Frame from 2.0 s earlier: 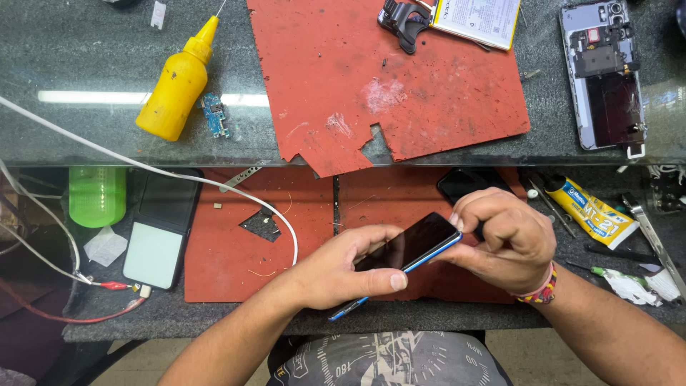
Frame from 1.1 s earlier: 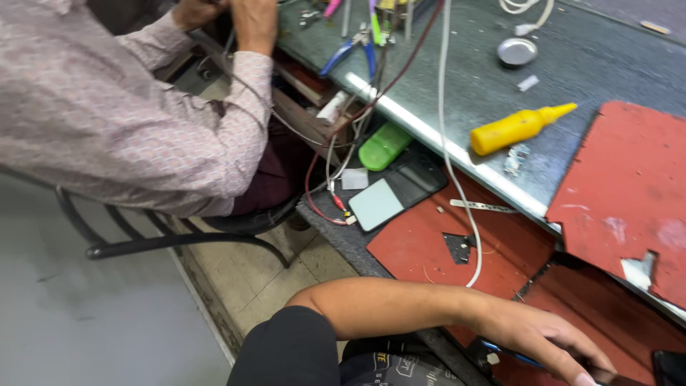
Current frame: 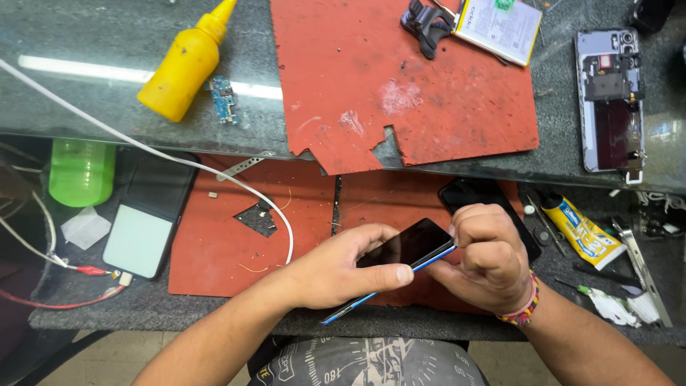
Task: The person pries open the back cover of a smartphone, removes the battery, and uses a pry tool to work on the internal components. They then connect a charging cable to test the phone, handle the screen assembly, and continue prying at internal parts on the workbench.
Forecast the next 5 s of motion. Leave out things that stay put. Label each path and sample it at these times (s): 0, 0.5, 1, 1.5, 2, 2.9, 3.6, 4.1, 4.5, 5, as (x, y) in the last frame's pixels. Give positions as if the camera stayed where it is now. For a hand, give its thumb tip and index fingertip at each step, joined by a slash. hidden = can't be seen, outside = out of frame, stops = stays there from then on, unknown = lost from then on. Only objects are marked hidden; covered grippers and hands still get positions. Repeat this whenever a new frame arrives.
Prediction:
smartphone body with black screen: (394, 261) (387, 279) (412, 266) (368, 288) (366, 287) (364, 278) (367, 275) (378, 279) (378, 273) (375, 263)
blue phone back cover: (399, 276) (397, 288) (412, 268) (383, 301) (380, 300) (378, 289) (379, 283) (392, 288) (392, 280) (390, 268)
left hand: (406, 278)/(401, 266) (385, 327)/(414, 237) (357, 213)/(376, 189) (393, 256)/(403, 237) (392, 251)/(404, 238) (389, 239)/(398, 235) (392, 235)/(396, 232) (401, 240)/(402, 231) (395, 230)/(397, 226) (387, 217)/(390, 220)
right hand: (420, 252)/(470, 257) (421, 276)/(465, 244) (438, 324)/(432, 315) (413, 275)/(460, 273) (415, 252)/(448, 261) (409, 251)/(434, 260) (399, 280)/(427, 295) (410, 371)/(415, 350) (401, 352)/(419, 349) (412, 349)/(415, 338)

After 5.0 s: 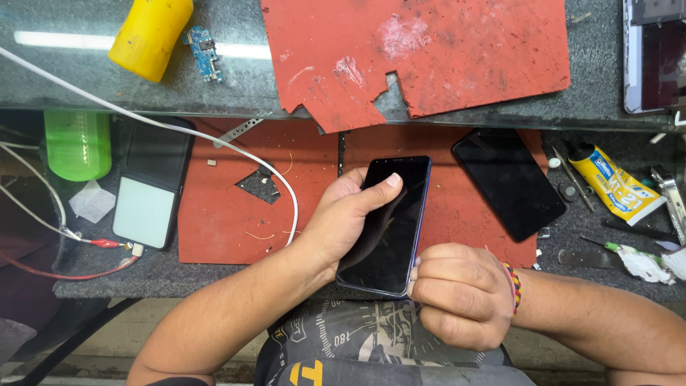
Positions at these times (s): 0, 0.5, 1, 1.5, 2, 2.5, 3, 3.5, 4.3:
smartphone body with black screen: (385, 226) (385, 212) (386, 234) (375, 238) (407, 160) (395, 218) (399, 216) (400, 219) (402, 228)
blue phone back cover: (401, 231) (405, 214) (399, 238) (378, 239) (408, 162) (397, 220) (408, 227) (407, 226) (419, 233)
left hand: (397, 178)/(401, 181) (389, 166)/(397, 175) (393, 174)/(420, 202) (362, 195)/(411, 172) (278, 134)/(413, 136) (404, 191)/(437, 200) (412, 193)/(444, 192) (419, 200)/(434, 195) (397, 294)/(413, 169)
right hand: (424, 310)/(427, 300) (416, 288)/(422, 288) (424, 231)/(442, 190) (424, 207)/(434, 158) (445, 192)/(453, 139) (421, 217)/(462, 157) (425, 208)/(473, 172) (423, 210)/(465, 162) (375, 277)/(387, 181)

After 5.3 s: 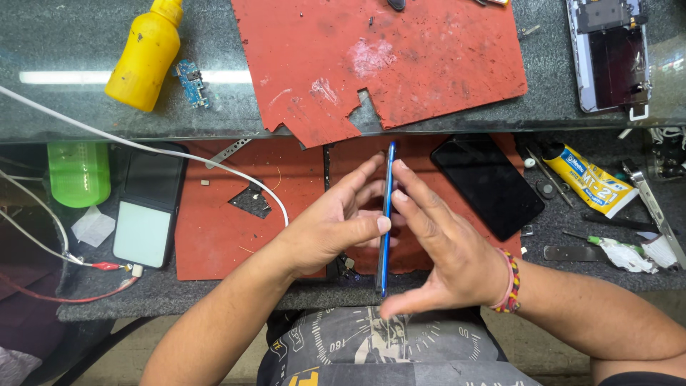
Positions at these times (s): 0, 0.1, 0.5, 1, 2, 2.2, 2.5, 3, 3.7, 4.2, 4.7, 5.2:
smartphone body with black screen: (383, 220) (384, 220) (384, 228) (386, 246) (381, 246) (379, 245) (379, 245) (376, 244) (389, 225) (386, 225) (390, 225) (380, 222)
blue phone back cover: (387, 220) (388, 220) (389, 228) (400, 251) (391, 256) (388, 252) (385, 250) (382, 246) (395, 225) (398, 230) (397, 228) (392, 226)
left hand: (387, 221)/(383, 157) (388, 224)/(383, 155) (387, 239)/(389, 154) (397, 263)/(398, 179) (391, 261)/(382, 189) (386, 257)/(382, 190) (382, 251)/(388, 191) (379, 248)/(402, 190) (390, 231)/(394, 148) (383, 242)/(388, 152) (394, 250)/(391, 151) (387, 246)/(397, 158)
right hand: (387, 305)/(398, 192) (385, 304)/(404, 194) (399, 273)/(424, 211) (417, 218)/(440, 223) (413, 222)/(441, 218) (409, 221)/(439, 213) (409, 222)/(447, 208) (412, 223)/(469, 200) (382, 325)/(412, 193) (380, 312)/(404, 208) (386, 312)/(403, 205) (420, 284)/(434, 195)

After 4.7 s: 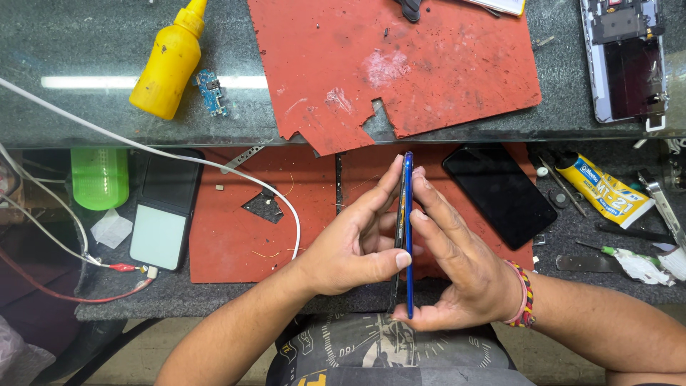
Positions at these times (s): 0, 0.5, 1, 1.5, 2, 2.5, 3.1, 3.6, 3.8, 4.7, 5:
smartphone body with black screen: (401, 232) (391, 229) (414, 270) (420, 292) (423, 311) (414, 295) (407, 244) (424, 237) (424, 237) (414, 231) (414, 229)
blue phone back cover: (408, 235) (403, 233) (422, 283) (429, 303) (431, 320) (422, 303) (416, 245) (436, 243) stops
left hand: (405, 257)/(402, 158) (398, 253)/(408, 165) (382, 314)/(430, 256) (377, 330)/(426, 278) (375, 339)/(426, 298) (373, 326)/(425, 283) (390, 286)/(417, 197) (409, 282)/(424, 184) (410, 282)/(424, 183) (401, 279)/(417, 183) (399, 278)/(416, 180)
right hand: (396, 319)/(415, 213) (430, 292)/(445, 203) (468, 260)/(504, 216) (479, 283)/(525, 242) (486, 308)/(545, 297) (469, 288)/(513, 293) (447, 285)/(484, 197) (419, 269)/(434, 175) (420, 268)/(432, 172) (420, 262)/(424, 168) (422, 261)/(425, 167)

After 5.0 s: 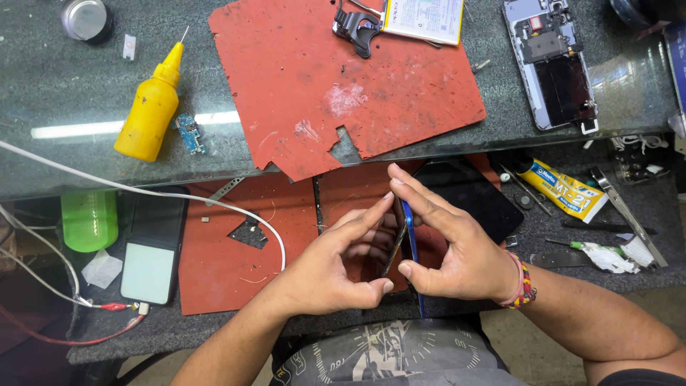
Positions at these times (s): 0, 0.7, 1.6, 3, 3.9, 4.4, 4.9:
smartphone body with black screen: (394, 242) (395, 245) (379, 251) (362, 237) (368, 231) stops
blue phone back cover: (413, 251) (421, 257) (426, 260) (423, 258) (438, 254) stops
left hand: (385, 291)/(392, 196) (382, 291)/(395, 199) (372, 288)/(387, 200) (360, 262)/(388, 215) (365, 263)/(383, 207) (368, 263)/(385, 202) (367, 265)/(387, 209)
right hand: (404, 272)/(396, 183) (415, 271)/(400, 185) (426, 267)/(405, 179) (432, 266)/(415, 173) (461, 224)/(428, 164) (461, 226)/(430, 164) (456, 232)/(427, 167)

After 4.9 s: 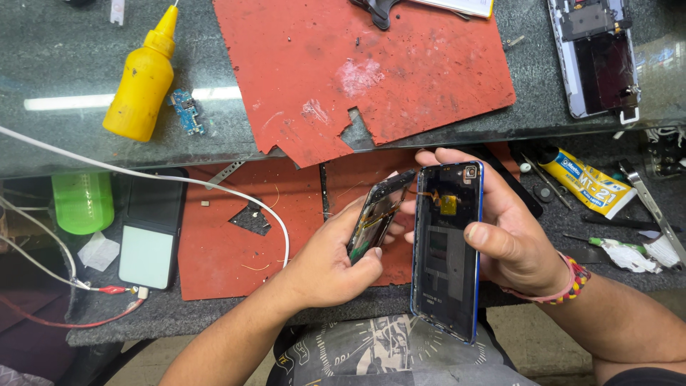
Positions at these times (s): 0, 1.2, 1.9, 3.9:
smartphone body with black screen: (375, 222) (317, 173) (362, 102) (357, 106)
blue phone back cover: (447, 250) (414, 230) (390, 226) (388, 227)
left hand: (374, 255)/(397, 196) (323, 190)/(335, 149) (385, 121)/(388, 38) (121, 325)/(80, 286)
right hand: (472, 226)/(441, 154) (419, 215)/(415, 163) (408, 239)/(400, 193) (410, 240)/(403, 201)

